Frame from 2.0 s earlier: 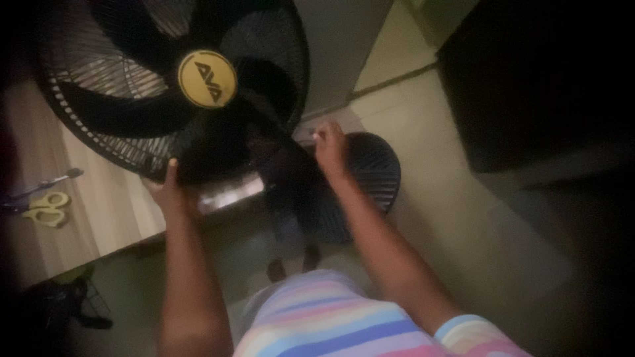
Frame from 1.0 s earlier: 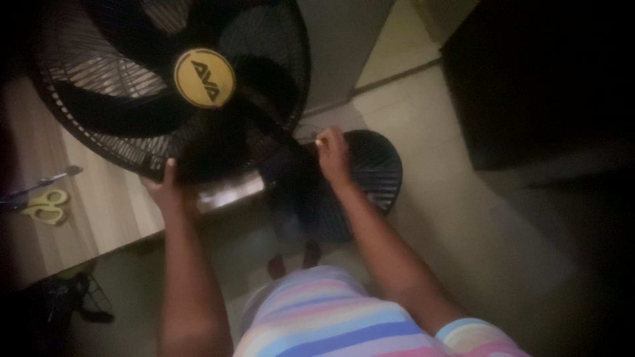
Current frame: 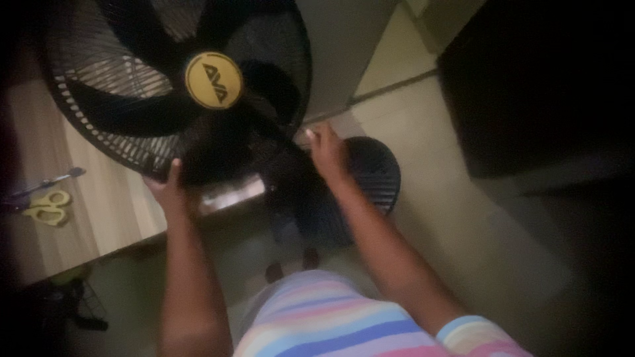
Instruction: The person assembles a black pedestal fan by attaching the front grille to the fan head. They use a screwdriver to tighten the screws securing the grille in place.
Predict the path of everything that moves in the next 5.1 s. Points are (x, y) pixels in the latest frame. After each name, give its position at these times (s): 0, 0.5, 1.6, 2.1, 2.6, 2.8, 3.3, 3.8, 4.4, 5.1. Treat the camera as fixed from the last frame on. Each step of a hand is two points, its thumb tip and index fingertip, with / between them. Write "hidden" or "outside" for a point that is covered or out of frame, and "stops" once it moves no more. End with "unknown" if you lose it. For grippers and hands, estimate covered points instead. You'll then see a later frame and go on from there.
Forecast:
black screwdriver handle: (315, 136) (319, 135) (324, 130) (323, 133) (318, 129) (319, 129) (324, 132) (325, 130) (329, 132) (328, 135)
left hand: (181, 164)/(142, 161) (183, 165)/(145, 166) (192, 164)/(153, 167) (191, 163)/(148, 165) (190, 165)/(153, 167) (189, 165)/(151, 166) (190, 161)/(150, 163) (189, 163)/(151, 164) (191, 165)/(153, 164) (188, 167)/(150, 175)
right hand: (313, 135)/(319, 132) (318, 132)/(321, 131) (326, 123)/(328, 122) (319, 129)/(325, 129) (323, 128)/(322, 122) (324, 124)/(324, 124) (321, 133)/(328, 131) (324, 128)/(328, 126) (324, 135)/(327, 128) (326, 137)/(323, 130)

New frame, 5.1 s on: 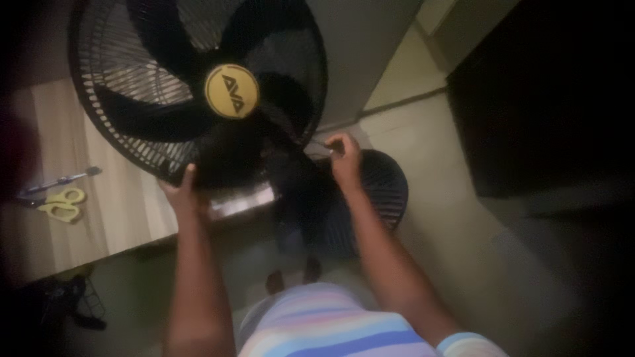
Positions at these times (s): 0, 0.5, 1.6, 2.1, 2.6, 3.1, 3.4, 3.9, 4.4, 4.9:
black pedestal fan: (232, 95) (231, 96) (231, 105) (228, 107) (227, 110) (231, 111) (231, 108) (237, 103) (243, 101) (246, 80)
black screwdriver handle: (336, 148) (344, 162) (322, 163) hidden hidden hidden hidden (306, 170) (245, 193) hidden
metal screwdriver shaft: (319, 143) (340, 183) (318, 186) hidden hidden hidden hidden hidden hidden hidden
left hand: (197, 169)/(158, 175) (196, 171)/(160, 174) (198, 177)/(161, 180) (197, 180)/(159, 181) (197, 183)/(157, 181) (198, 180)/(159, 179) (198, 182)/(162, 181) (201, 175)/(166, 173) (201, 177)/(174, 174) (198, 171)/(191, 163)
right hand: (333, 150)/(331, 143) (347, 141)/(344, 140) (319, 144)/(317, 148) (314, 147)/(315, 142) (316, 150)/(314, 152) (316, 148)/(317, 148) (318, 150)/(323, 151) (305, 154)/(303, 162) (237, 176)/(235, 184) (145, 195)/(144, 197)

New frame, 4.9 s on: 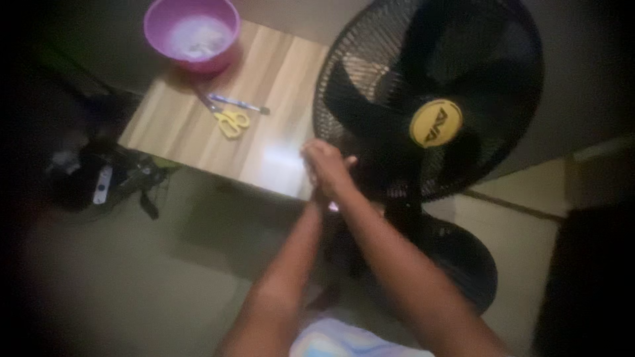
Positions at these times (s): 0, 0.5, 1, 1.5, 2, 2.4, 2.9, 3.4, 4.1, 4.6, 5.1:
black pedestal fan: (435, 125) (440, 131) (444, 150) (411, 148) (399, 145) (403, 149) (440, 179) (486, 213) (459, 233) (468, 232) (472, 226)
black screwdriver handle: hidden hidden hidden hidden (476, 194) (477, 206) (502, 254) (492, 298) (453, 302) (459, 303) (467, 299)
left hand: (344, 161)/(336, 151) (362, 167)/(318, 152) (366, 181)/(326, 162) (344, 181)/(322, 163) (335, 177)/(311, 157) (334, 175)/(313, 151) (365, 181)/(346, 146) (421, 174)/(414, 130) (407, 176)/(420, 142) (435, 174)/(437, 150) (428, 174)/(428, 151)
right hand: (309, 151)/(306, 152) (289, 154)/(292, 157) (314, 157)/(310, 151) (510, 181)/(517, 168) (482, 186)/(490, 170) (484, 199)/(494, 182) (511, 246)/(530, 227) (505, 298)/(520, 291) (467, 299)/(476, 296) (482, 297)/(483, 295) (489, 297)/(490, 297)

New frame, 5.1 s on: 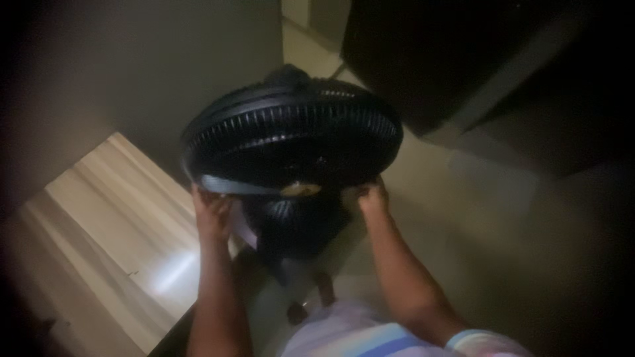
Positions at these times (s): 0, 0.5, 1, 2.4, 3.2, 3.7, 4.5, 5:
black pedestal fan: (296, 164) (301, 160) (299, 157) (296, 149) (299, 153) (303, 161) (303, 155) (307, 154)
black screwdriver handle: (362, 192) (368, 191) (368, 190) (365, 189) (373, 197) (376, 202) (384, 178) (385, 169)
left hand: (219, 193)/(198, 177) (234, 196)/(211, 173) (224, 184)/(198, 166) (223, 171)/(198, 152) (233, 179)/(198, 153) (227, 179)/(201, 167) (234, 195)/(195, 180) (240, 205)/(199, 192)
right hand: (367, 176)/(370, 169) (375, 170)/(372, 173) (366, 166)/(367, 171) (367, 168)/(366, 166) (369, 174)/(367, 171) (372, 180)/(369, 177) (372, 151)/(372, 152) (369, 155)/(369, 140)

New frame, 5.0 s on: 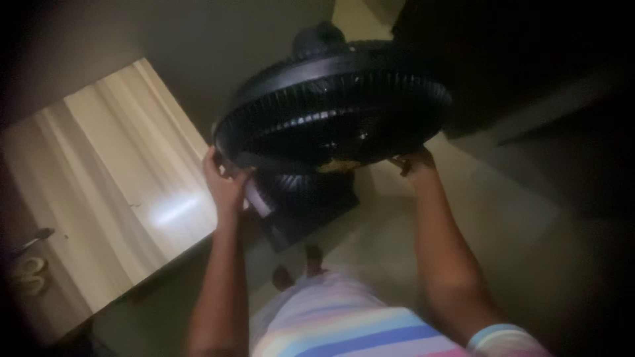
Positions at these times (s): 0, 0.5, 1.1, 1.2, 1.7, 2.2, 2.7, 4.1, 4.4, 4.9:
black pedestal fan: (332, 134) (332, 132) (334, 131) (334, 131) (335, 130) (491, 109) stops
black screwdriver handle: (406, 168) (407, 164) (399, 166) (397, 167) (398, 168) (395, 180) (366, 210) outside outside outside
left hand: (255, 170)/(216, 147) (259, 173)/(218, 154) (260, 171)/(223, 145) (260, 172)/(223, 145) (262, 174)/(220, 145) (261, 189)/(212, 167) (254, 245)/(234, 232) outside outside outside
right hand: (394, 150)/(397, 134) (397, 156)/(397, 133) (406, 141)/(399, 128) (399, 145)/(398, 135) (402, 139)/(400, 129) (397, 164)/(398, 154) (361, 201)/(356, 186) outside outside outside

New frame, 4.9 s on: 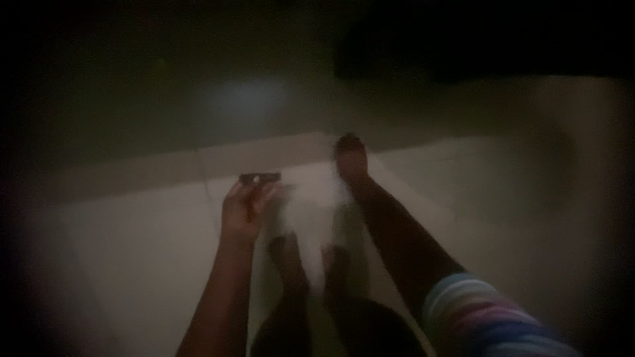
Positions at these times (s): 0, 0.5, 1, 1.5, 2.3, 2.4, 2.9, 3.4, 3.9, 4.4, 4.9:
black screwdriver handle: (260, 178) (278, 166) (343, 126) outside hidden hidden hidden hidden hidden outside outside
metal screwdriver shaft: hidden (327, 146) (404, 126) outside hidden hidden hidden outside outside hidden hidden
left hand: (255, 180)/(257, 176) (273, 171)/(269, 168) (336, 128)/(338, 116) outside unknown
right hand: (346, 153)/(348, 149) (326, 156)/(333, 150) (401, 167)/(394, 148) outside unknown

